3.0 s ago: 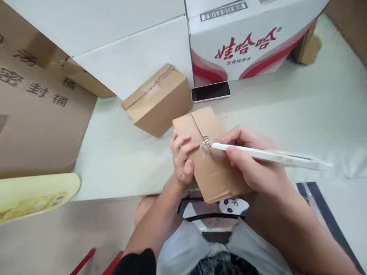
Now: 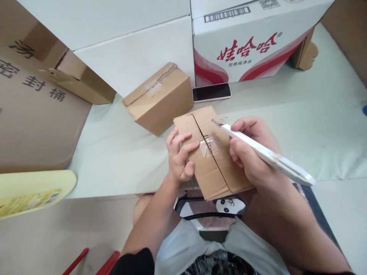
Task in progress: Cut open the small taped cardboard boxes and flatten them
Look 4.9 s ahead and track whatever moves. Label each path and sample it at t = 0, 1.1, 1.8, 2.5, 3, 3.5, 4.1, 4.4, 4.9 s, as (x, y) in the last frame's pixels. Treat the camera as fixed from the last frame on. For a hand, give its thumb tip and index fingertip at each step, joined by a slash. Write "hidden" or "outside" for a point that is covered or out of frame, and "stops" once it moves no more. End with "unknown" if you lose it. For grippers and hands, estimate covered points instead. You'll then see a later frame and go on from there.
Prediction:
small taped cardboard box: (211, 153) (193, 131) (191, 150) (189, 149) (188, 153) (190, 153) (194, 158) (193, 159) (194, 161)
white utility knife: (265, 154) (237, 155) (248, 167) (235, 164) (246, 170) (253, 168) (264, 164) (252, 156) (246, 162)
left hand: (190, 163)/(198, 145) (159, 129)/(158, 112) (141, 141)/(154, 131) (153, 143)/(155, 139) (151, 145)/(150, 143) (148, 143)/(144, 144) (142, 149)/(147, 158) (134, 153)/(149, 163) (145, 147)/(158, 151)
right hand: (226, 142)/(229, 134) (221, 147)/(220, 151) (217, 147)/(223, 156) (218, 148)/(216, 153) (216, 155)/(217, 158) (218, 153)/(221, 156) (238, 153)/(228, 143) (226, 147)/(230, 134) (216, 154)/(217, 144)

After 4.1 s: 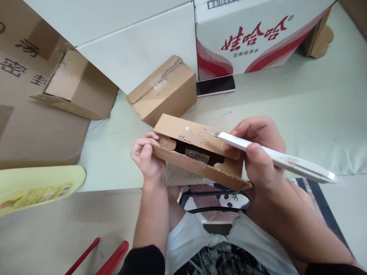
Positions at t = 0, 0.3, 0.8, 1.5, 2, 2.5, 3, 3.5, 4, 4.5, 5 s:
small taped cardboard box: (198, 151) (196, 152) (198, 155) (202, 160) (203, 161) (202, 161) (201, 159) (201, 160) (199, 157) stops
white utility knife: (272, 156) (258, 148) (252, 154) (251, 154) (250, 152) (253, 148) (261, 146) (262, 145) (259, 144) stops
left hand: (146, 143)/(151, 152) (138, 147)/(153, 157) (149, 142)/(162, 145) (151, 156)/(172, 156) (154, 157)/(169, 150) unknown
right hand: (244, 145)/(233, 135) (230, 139)/(236, 126) (220, 147)/(222, 136) (219, 144)/(218, 140) (220, 142)/(218, 139) (227, 138)/(223, 136) (234, 134)/(229, 132) (236, 133)/(230, 132) (231, 133)/(226, 131) stops

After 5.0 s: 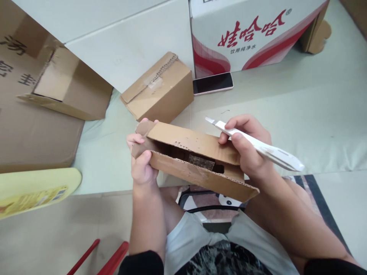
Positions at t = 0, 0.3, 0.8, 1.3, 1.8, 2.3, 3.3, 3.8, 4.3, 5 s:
small taped cardboard box: (196, 159) (197, 159) (197, 159) (197, 158) (195, 161) (188, 154) (184, 153) (186, 152) (186, 148) (185, 146)
white utility knife: (256, 144) (255, 144) (256, 144) (256, 145) (254, 145) (248, 145) (228, 163) (243, 165) (258, 157) (239, 151)
left hand: (152, 155)/(142, 145) (153, 153)/(141, 146) (153, 153)/(141, 147) (151, 150)/(142, 147) (146, 150)/(140, 156) (115, 149)/(126, 157) (119, 148)/(132, 154) (124, 144)/(130, 152) (127, 146)/(128, 155) (127, 147)/(132, 152)
right hand: (228, 133)/(224, 132) (228, 133)/(225, 131) (227, 133)/(225, 132) (228, 133)/(224, 132) (227, 134)/(224, 132) (217, 137)/(222, 135) (206, 156)/(207, 163) (217, 157)/(220, 161) (222, 156)/(234, 150) (218, 143)/(220, 155)

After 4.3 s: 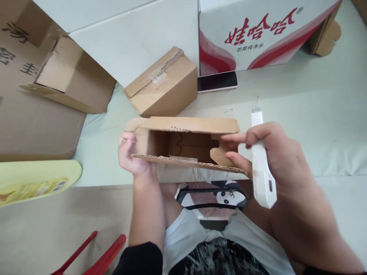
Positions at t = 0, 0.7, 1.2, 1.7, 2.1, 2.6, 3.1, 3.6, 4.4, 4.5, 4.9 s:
white utility knife: (261, 157) (241, 150) (243, 153) (283, 145) (272, 157) (252, 155) (230, 151) (223, 149) (245, 155) (238, 154) (236, 154)
left hand: (129, 140)/(130, 150) (129, 141)/(134, 146) (131, 139)/(133, 146) (129, 137)/(130, 146) (129, 136)/(131, 148) (129, 137)/(131, 147) (129, 137)/(130, 145) (132, 139)/(132, 146) (134, 139)/(136, 148) stops
right hand: (224, 154)/(237, 148) (220, 141)/(222, 153) (217, 156)/(227, 158) (259, 156)/(244, 145) (254, 155)/(220, 140) (220, 156)/(219, 157) (214, 149)/(210, 150) (210, 163)/(211, 149) (217, 167)/(230, 154) (216, 165)/(225, 154) (217, 163)/(223, 153)

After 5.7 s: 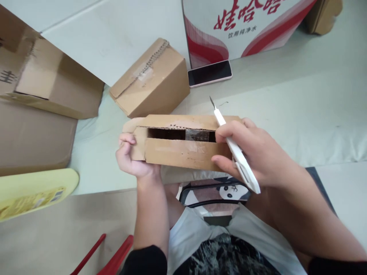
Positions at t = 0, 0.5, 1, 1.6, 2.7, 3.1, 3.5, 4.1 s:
small taped cardboard box: (185, 141) (184, 141) (161, 132) (160, 130) (173, 138) (198, 137) (193, 136) (190, 138)
white utility knife: (235, 149) (238, 147) (266, 109) (230, 123) (274, 76) (319, 97) (256, 116) (238, 112)
left hand: (127, 143)/(131, 149) (127, 141)/(130, 148) (102, 153)/(102, 158) (100, 153)/(104, 157) (106, 151)/(110, 157) (134, 143)/(137, 147) (138, 157)/(122, 142) (185, 154)/(183, 135)
right hand: (215, 156)/(218, 149) (217, 154)/(219, 144) (242, 117)/(248, 105) (230, 136)/(222, 126) (268, 107)/(263, 86) (288, 117)/(303, 97) (236, 123)/(236, 117) (222, 131)/(215, 121)

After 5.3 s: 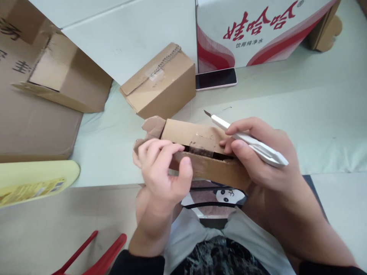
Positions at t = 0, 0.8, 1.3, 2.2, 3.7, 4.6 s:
white utility knife: (248, 140) (244, 138) (280, 154) (236, 158) (291, 133) (243, 151)
left hand: (185, 157)/(184, 153) (195, 150)/(198, 144) (197, 152)/(197, 139) (198, 152)/(191, 133) (193, 151)/(192, 141) (190, 149)/(191, 144)
right hand: (227, 142)/(224, 138) (224, 142)/(221, 136) (244, 149)/(233, 135) (215, 156)/(213, 160) (264, 126)/(269, 112) (223, 155)/(219, 140)

